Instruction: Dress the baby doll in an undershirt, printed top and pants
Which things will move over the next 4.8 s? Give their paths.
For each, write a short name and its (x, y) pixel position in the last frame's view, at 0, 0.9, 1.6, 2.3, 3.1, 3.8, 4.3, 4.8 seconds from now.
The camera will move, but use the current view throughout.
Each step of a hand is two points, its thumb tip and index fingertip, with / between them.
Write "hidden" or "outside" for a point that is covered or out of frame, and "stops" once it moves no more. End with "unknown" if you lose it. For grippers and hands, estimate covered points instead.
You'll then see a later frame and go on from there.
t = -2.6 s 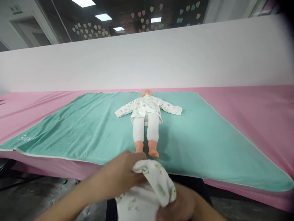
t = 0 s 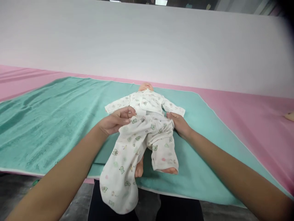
white printed baby pants: (142, 140) (141, 145) (143, 148) (143, 144) (144, 145) (145, 139) (149, 142) (143, 148)
left hand: (129, 122)/(133, 115) (138, 136)/(143, 127) (146, 129)/(145, 127) (143, 126)/(145, 125) (141, 116)/(146, 117) (141, 115)/(145, 116) (151, 145)/(153, 114) (141, 144)/(137, 135)
right hand: (169, 114)/(170, 123) (153, 116)/(145, 118) (151, 118)/(144, 116) (152, 126)/(143, 121) (148, 149)/(139, 139) (145, 144)/(139, 134) (147, 131)/(141, 127) (137, 140)/(136, 134)

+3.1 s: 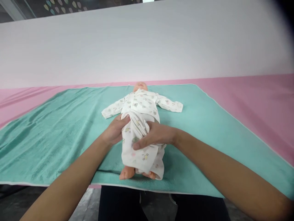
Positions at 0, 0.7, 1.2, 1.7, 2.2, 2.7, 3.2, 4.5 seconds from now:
white printed baby pants: (142, 144) (143, 138) (145, 141) (141, 147) (138, 160) (142, 155) (141, 150) (137, 151)
left hand: (131, 115)/(138, 116) (131, 115)/(138, 115) (143, 144)/(142, 112) (133, 144)/(129, 136) (128, 195)/(119, 183) (128, 166)/(121, 156) (117, 164)/(122, 140) (130, 116)/(133, 113)
right hand: (137, 148)/(131, 139) (134, 144)/(130, 134) (137, 130)/(133, 127) (128, 140)/(129, 134) (132, 164)/(137, 149) (137, 160)/(133, 150) (143, 125)/(143, 132) (167, 116)/(170, 122)

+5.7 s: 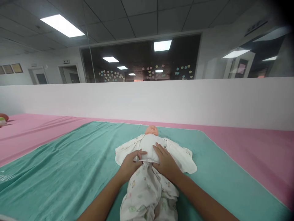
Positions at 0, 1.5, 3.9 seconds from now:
white printed baby pants: (149, 193) (152, 171) (154, 181)
left hand: (141, 163)/(142, 162) (142, 144)/(139, 150) (141, 154)/(141, 153)
right hand: (155, 163)/(153, 147) (161, 145)/(164, 150) (167, 157)/(163, 158)

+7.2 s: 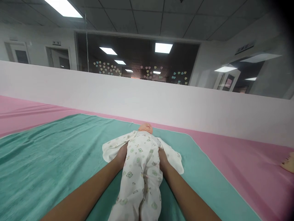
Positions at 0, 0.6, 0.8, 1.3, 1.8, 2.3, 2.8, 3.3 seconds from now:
white printed baby pants: (142, 172) (140, 170) (140, 169) (139, 172) (138, 172) (137, 177) (138, 182) (137, 191)
left hand: (135, 143)/(138, 142) (134, 141)/(136, 142) (133, 141)/(134, 143) (130, 144)/(130, 145) (127, 141)/(128, 142) (129, 149)/(130, 145) outside outside

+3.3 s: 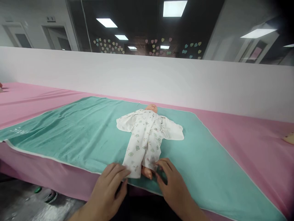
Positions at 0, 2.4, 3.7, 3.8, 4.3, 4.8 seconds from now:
white printed baby pants: (145, 142) (156, 142) (141, 142) stops
white printed baby top: (150, 120) (150, 120) (154, 126) (154, 125) (149, 124) (150, 128)
left hand: (126, 179)/(133, 172) (144, 140)/(145, 140) (135, 117)/(134, 123) (131, 111)/(136, 115) (131, 112)/(136, 111) (152, 110)/(155, 114)
right hand: (158, 175)/(154, 169) (168, 140)/(164, 142) (174, 133)/(181, 137) (176, 128)/(180, 133) (143, 131)/(143, 133) (154, 133)/(152, 136)

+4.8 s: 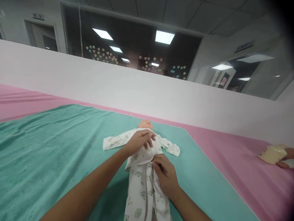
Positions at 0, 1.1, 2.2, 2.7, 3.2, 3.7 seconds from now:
left hand: (153, 133)/(156, 137) (140, 132)/(140, 132) (146, 128)/(145, 129) (145, 129)/(144, 130) (144, 129)/(143, 128) (146, 130)/(144, 128)
right hand: (155, 164)/(153, 167) (141, 131)/(146, 134) (148, 128)/(148, 128) (146, 130)/(145, 132) (145, 131)/(147, 128) (145, 130)/(147, 129)

